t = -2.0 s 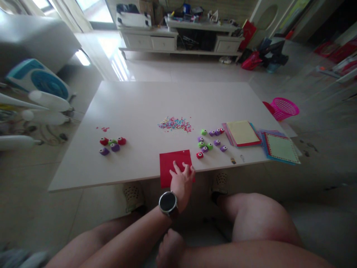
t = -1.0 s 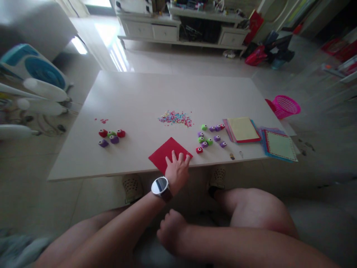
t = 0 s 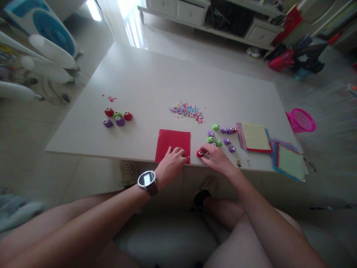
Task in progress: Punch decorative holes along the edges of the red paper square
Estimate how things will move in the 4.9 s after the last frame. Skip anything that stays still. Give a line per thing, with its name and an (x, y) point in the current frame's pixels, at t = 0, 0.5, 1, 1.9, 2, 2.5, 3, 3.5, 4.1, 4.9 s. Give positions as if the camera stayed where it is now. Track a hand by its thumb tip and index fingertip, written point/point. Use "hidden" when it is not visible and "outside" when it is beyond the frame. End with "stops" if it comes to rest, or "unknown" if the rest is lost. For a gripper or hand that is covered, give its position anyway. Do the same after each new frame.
red craft punch: (200, 154) (196, 156) (196, 156) (195, 157) (195, 157) (195, 157) (194, 158) (191, 157) stops
left hand: (183, 162)/(186, 164) (187, 162)/(187, 165) (187, 161)/(187, 165) (186, 162)/(186, 167) (186, 162)/(186, 166) (187, 162)/(188, 166) (186, 163)/(187, 167) (186, 162)/(189, 165) (186, 162)/(188, 167) (184, 162)/(194, 155)
right hand: (202, 156)/(200, 155) (197, 160)/(195, 158) (197, 160)/(196, 158) (198, 161)/(195, 159) (198, 161)/(195, 159) (195, 161)/(194, 158) (194, 160)/(193, 158) (192, 156)/(192, 157) stops

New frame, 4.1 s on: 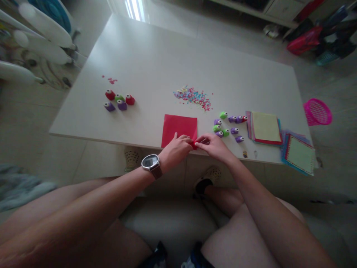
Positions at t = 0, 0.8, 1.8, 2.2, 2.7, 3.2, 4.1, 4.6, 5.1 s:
red craft punch: (194, 144) (195, 146) (202, 142) (207, 139) (208, 142) (209, 138) hidden hidden (213, 145)
left hand: (190, 150)/(192, 155) (188, 150)/(199, 144) (184, 148)/(190, 149) stops
right hand: (194, 144)/(195, 145) (196, 145)/(196, 145) (202, 145)/(200, 142) (208, 141)/(205, 140) (208, 143)/(200, 142) (208, 140)/(199, 134) (208, 143)/(202, 141) (201, 137)/(205, 135) (217, 131)/(216, 130)

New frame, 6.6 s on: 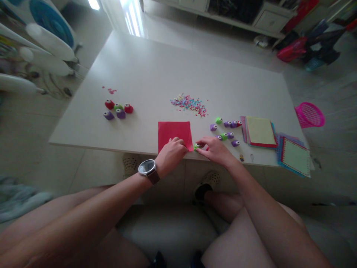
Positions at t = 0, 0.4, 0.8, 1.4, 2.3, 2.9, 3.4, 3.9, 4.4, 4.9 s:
red craft punch: hidden hidden hidden (212, 144) (217, 139) stops
left hand: (187, 153)/(186, 157) (186, 153)/(186, 157) (186, 153)/(186, 157) (187, 152)/(186, 156) (186, 152)/(187, 156) (186, 152)/(187, 156) (186, 152)/(186, 155) (183, 151)/(188, 149) (181, 156)/(194, 151) (181, 155)/(193, 148)
right hand: (197, 149)/(195, 147) (196, 151)/(194, 150) (197, 153)/(195, 152) (211, 145)/(208, 146) (200, 153)/(197, 152) (198, 154)/(196, 153) (192, 150)/(193, 150) (190, 149)/(192, 150) (193, 150)/(192, 149) (193, 151)/(193, 148)

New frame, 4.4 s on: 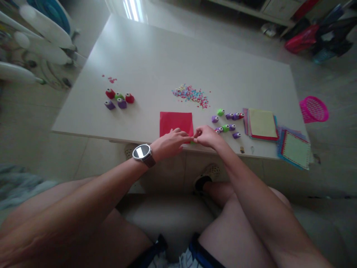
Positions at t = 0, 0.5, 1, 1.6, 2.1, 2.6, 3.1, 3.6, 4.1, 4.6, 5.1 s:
green craft punch: (193, 141) (194, 141) (201, 135) (206, 136) (210, 136) stops
left hand: (182, 147)/(195, 142) (182, 146)/(194, 139) (181, 145)/(191, 138) (181, 145)/(190, 140) (181, 145)/(190, 140) (180, 145)/(188, 143) stops
right hand: (194, 142)/(193, 140) (194, 142)/(194, 140) (202, 138)/(197, 135) (203, 139)/(198, 137) (202, 136)/(197, 130) (196, 129)/(192, 118) (197, 127)/(195, 118) (193, 137)/(192, 135) (199, 138)/(198, 138) (216, 130)/(213, 129) (234, 129)/(230, 127)

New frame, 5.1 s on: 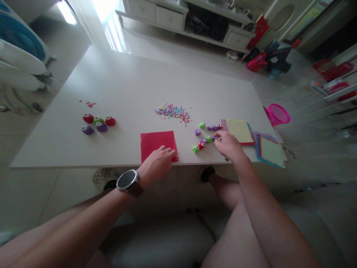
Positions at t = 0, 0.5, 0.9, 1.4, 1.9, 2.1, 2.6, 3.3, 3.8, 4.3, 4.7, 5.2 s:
purple craft punch: (205, 141) (205, 141) (205, 139) (183, 151) (182, 151) (182, 151) (180, 153) (177, 152) (177, 152) (179, 153) (179, 153) (187, 146)
left hand: (168, 161)/(173, 160) (168, 162)/(172, 159) (172, 162)/(174, 158) (175, 160)/(175, 164) (176, 160)/(175, 165) (176, 160)/(176, 165) (177, 161)/(179, 162) (173, 159)/(177, 160) (171, 158)/(178, 152) (173, 159)/(183, 152) (170, 158)/(181, 152) (170, 159)/(179, 155)
right hand: (215, 139)/(212, 138) (211, 143)/(203, 140) (208, 140)/(205, 139) (184, 154)/(182, 152) (184, 153)/(182, 151) (183, 153)/(181, 151) (182, 154)/(180, 152) (181, 151)/(180, 153) (180, 151)/(180, 152) (180, 151)/(180, 152) (181, 150)/(181, 151) (189, 147)/(185, 145)

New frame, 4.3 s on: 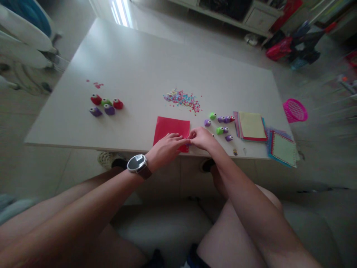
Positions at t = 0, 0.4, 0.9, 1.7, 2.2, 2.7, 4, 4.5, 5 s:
purple craft punch: (188, 142) (189, 143) (197, 136) (203, 133) stops
left hand: (180, 148)/(191, 142) (177, 148)/(188, 142) (177, 148)/(186, 145) (177, 150)/(183, 150) stops
right hand: (188, 142)/(187, 142) (189, 141)/(188, 141) (197, 138)/(193, 135) (199, 138)/(191, 129) (192, 164)/(190, 166) (186, 174)/(184, 176) (216, 139)/(214, 136) (211, 138)/(211, 140) (213, 140)/(211, 138)

